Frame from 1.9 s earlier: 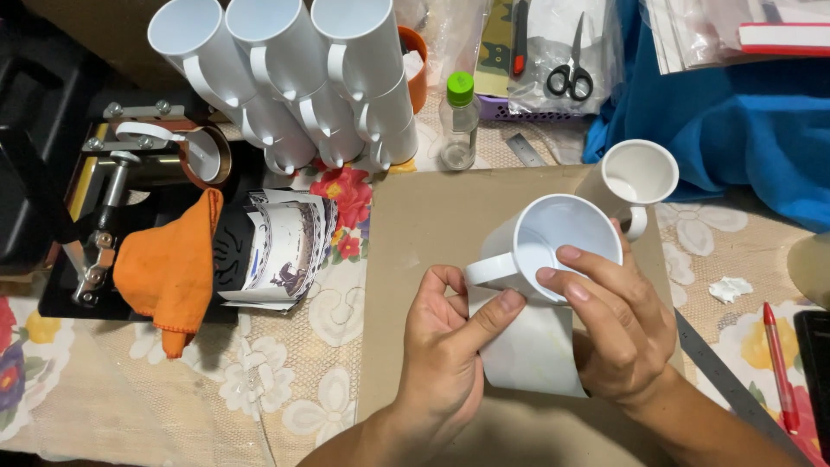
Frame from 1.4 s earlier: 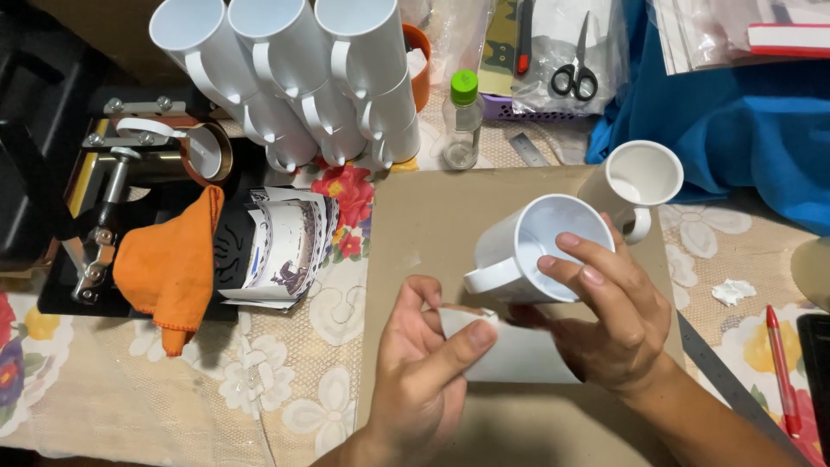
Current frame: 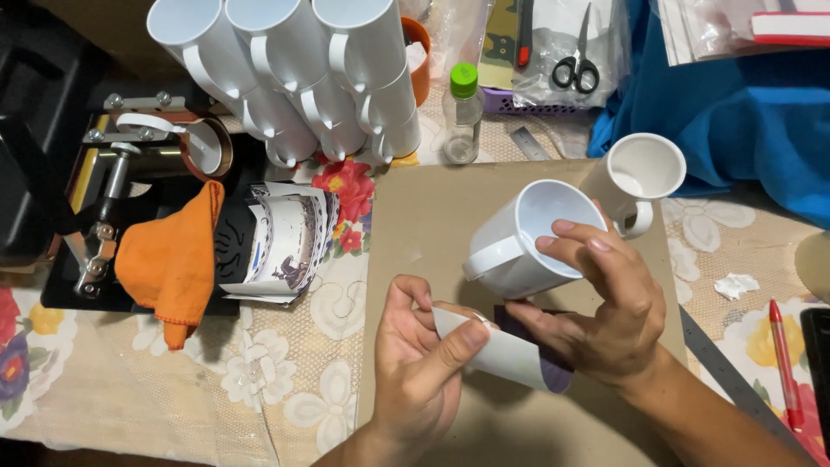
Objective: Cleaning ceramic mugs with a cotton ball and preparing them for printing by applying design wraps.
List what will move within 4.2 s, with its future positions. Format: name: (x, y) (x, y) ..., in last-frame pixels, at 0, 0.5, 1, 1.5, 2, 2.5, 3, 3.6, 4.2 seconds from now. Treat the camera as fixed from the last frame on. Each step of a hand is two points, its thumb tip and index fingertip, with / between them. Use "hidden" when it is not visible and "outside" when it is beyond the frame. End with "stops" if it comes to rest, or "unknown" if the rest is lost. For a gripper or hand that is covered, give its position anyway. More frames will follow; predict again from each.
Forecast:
small white mug: (534, 241) (538, 257) (538, 252) (530, 256) (533, 253) (513, 259) (523, 257) (511, 258) (516, 253)
purple patterned design wrap with white back: (503, 349) (524, 349) (503, 349) (514, 346) (517, 343) (506, 345) stops
left hand: (474, 328)/(426, 308) (503, 316)/(450, 307) (479, 323)/(426, 306) (493, 314)/(441, 308) (495, 312)/(441, 299) (484, 332)/(437, 317) (485, 305)/(437, 301) (487, 328)/(436, 318) (472, 309)/(426, 308)
right hand: (506, 304)/(592, 250) (522, 325)/(590, 289) (533, 304)/(582, 283) (521, 326)/(585, 281) (553, 320)/(580, 296) (506, 329)/(577, 264) (524, 306)/(559, 298) (505, 318)/(569, 262) (507, 305)/(559, 278)

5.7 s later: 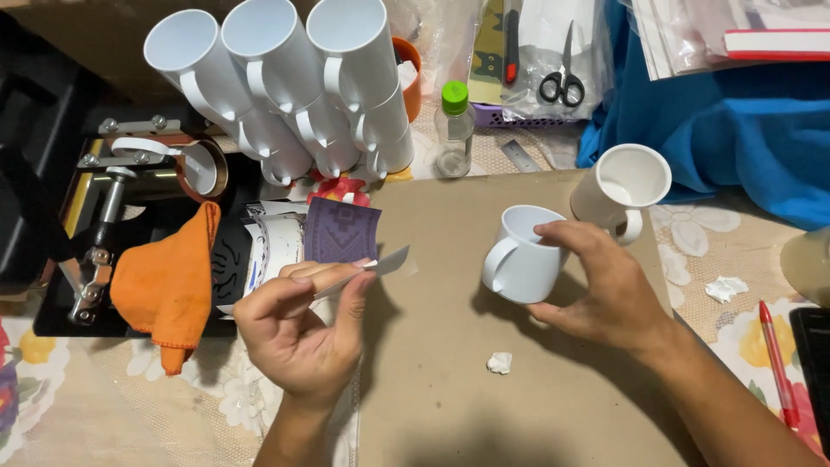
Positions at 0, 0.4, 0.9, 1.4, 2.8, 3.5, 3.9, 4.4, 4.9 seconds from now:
small white mug: (527, 254) (540, 252) (551, 243) stops
purple patterned design wrap with white back: (348, 244) (354, 268) (388, 290) (479, 323) (482, 273) (457, 252) (442, 254) (428, 252) (455, 275)
left hand: (367, 278)/(305, 293) (400, 288)/(389, 288) (439, 386)/(436, 395) (489, 306)/(450, 261) (498, 282)/(467, 263) (500, 284)/(465, 265) (496, 285)/(460, 267) (489, 289)/(456, 275) (474, 282)/(434, 255)
right hand: (527, 301)/(549, 233) (540, 304)/(538, 259) (502, 367)/(497, 356) (518, 292)/(542, 257) (537, 269)/(564, 255) (518, 270)/(537, 256) (523, 267)/(533, 252) (517, 267)/(536, 257) (580, 258)/(612, 239)

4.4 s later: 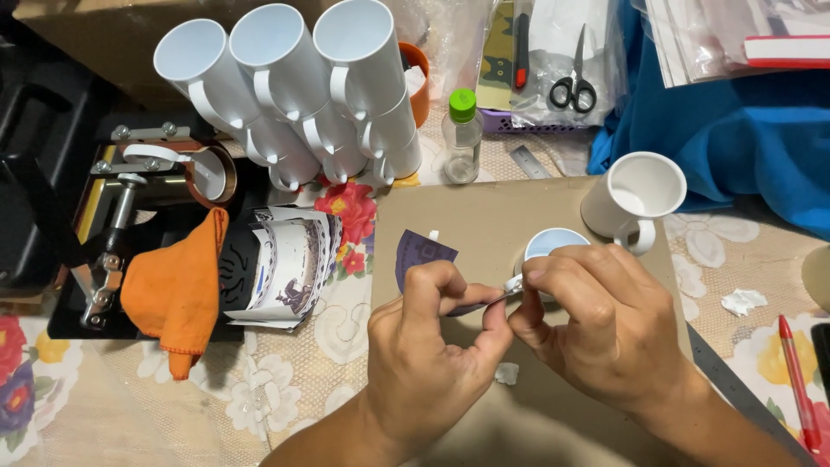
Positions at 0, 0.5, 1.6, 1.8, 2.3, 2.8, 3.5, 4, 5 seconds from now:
purple patterned design wrap with white back: (433, 266) (461, 290) (463, 270) (475, 285) (445, 282) (480, 259) (448, 244) (447, 257) (435, 276)
left hand: (495, 304)/(461, 291) (480, 296)/(439, 269) (471, 291)/(430, 261) (468, 282)/(415, 239) (450, 261)/(403, 212) (488, 304)/(497, 251) (475, 279)/(476, 240) (483, 294)/(479, 259) (491, 306)/(478, 275)
right hand: (524, 282)/(544, 274) (590, 274)/(623, 256) (748, 333)/(780, 285) (756, 317)/(810, 268) (520, 314)/(520, 326) (519, 236)/(524, 209) (521, 285)/(564, 227) (514, 282)/(566, 279) (517, 287)/(558, 293)

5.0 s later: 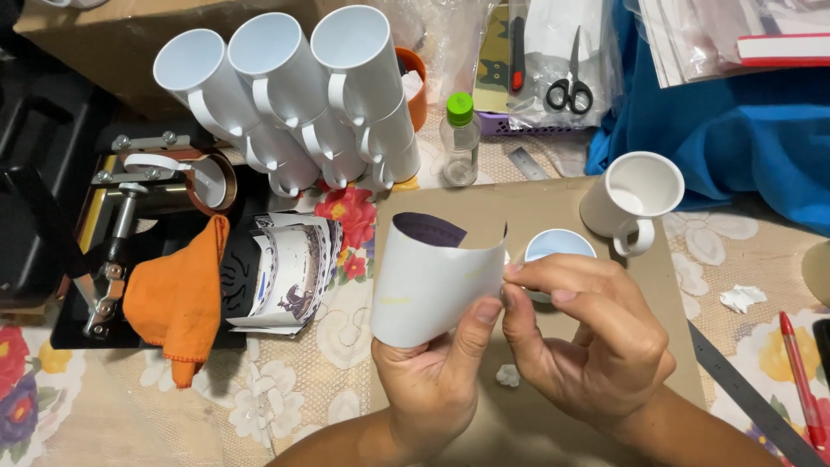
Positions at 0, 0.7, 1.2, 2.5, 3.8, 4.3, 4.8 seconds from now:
purple patterned design wrap with white back: (436, 280) (439, 276) (445, 270) (446, 265) (428, 252) (398, 263) (523, 347)
left hand: (492, 309)/(479, 278) (498, 309)/(489, 281) (497, 306)/(490, 273) (481, 298)/(486, 284) (462, 288)/(463, 269) (432, 297)/(430, 281) (466, 330)/(487, 310)
right hand: (518, 289)/(558, 295) (517, 284)/(556, 313) (523, 280)/(565, 304) (563, 266)/(614, 275) (773, 248)/(790, 241) (744, 310)/(763, 275) (558, 465)/(569, 295)

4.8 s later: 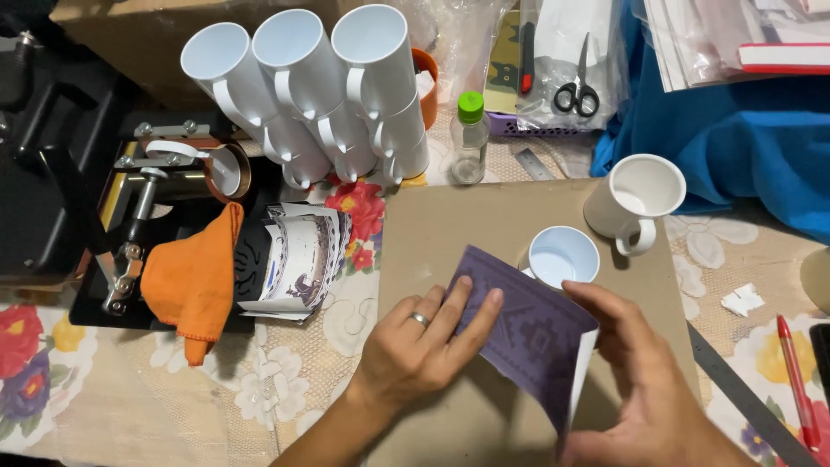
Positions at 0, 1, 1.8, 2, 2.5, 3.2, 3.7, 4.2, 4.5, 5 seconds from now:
small white mug: (562, 258) (562, 258) (562, 258) (562, 258) (534, 272) (463, 284) (474, 300) (484, 312) (483, 306) (498, 326)
purple patterned design wrap with white back: (529, 332) (450, 317) (286, 264) stops
white cotton ball: (509, 367) (509, 367) (509, 367) (509, 367) (509, 367) (500, 374) (484, 299) (496, 292) (506, 341) (511, 309)
left hand: (473, 319)/(494, 299) (373, 369)/(385, 358) (321, 329)/(348, 294) (467, 333)/(462, 296) (530, 337)/(503, 230) (480, 346)/(437, 249) (490, 349)/(449, 264) (500, 362)/(462, 270) (497, 361)/(460, 266) (510, 386)/(473, 279)
right hand: (558, 449)/(574, 289) (584, 295)/(558, 289) (598, 295)/(628, 259) (564, 310)/(610, 236) (563, 262)/(561, 218) (503, 378)/(494, 372) (499, 315)/(491, 298) (523, 332)/(496, 308) (553, 380)/(511, 356) (541, 335)/(528, 316)

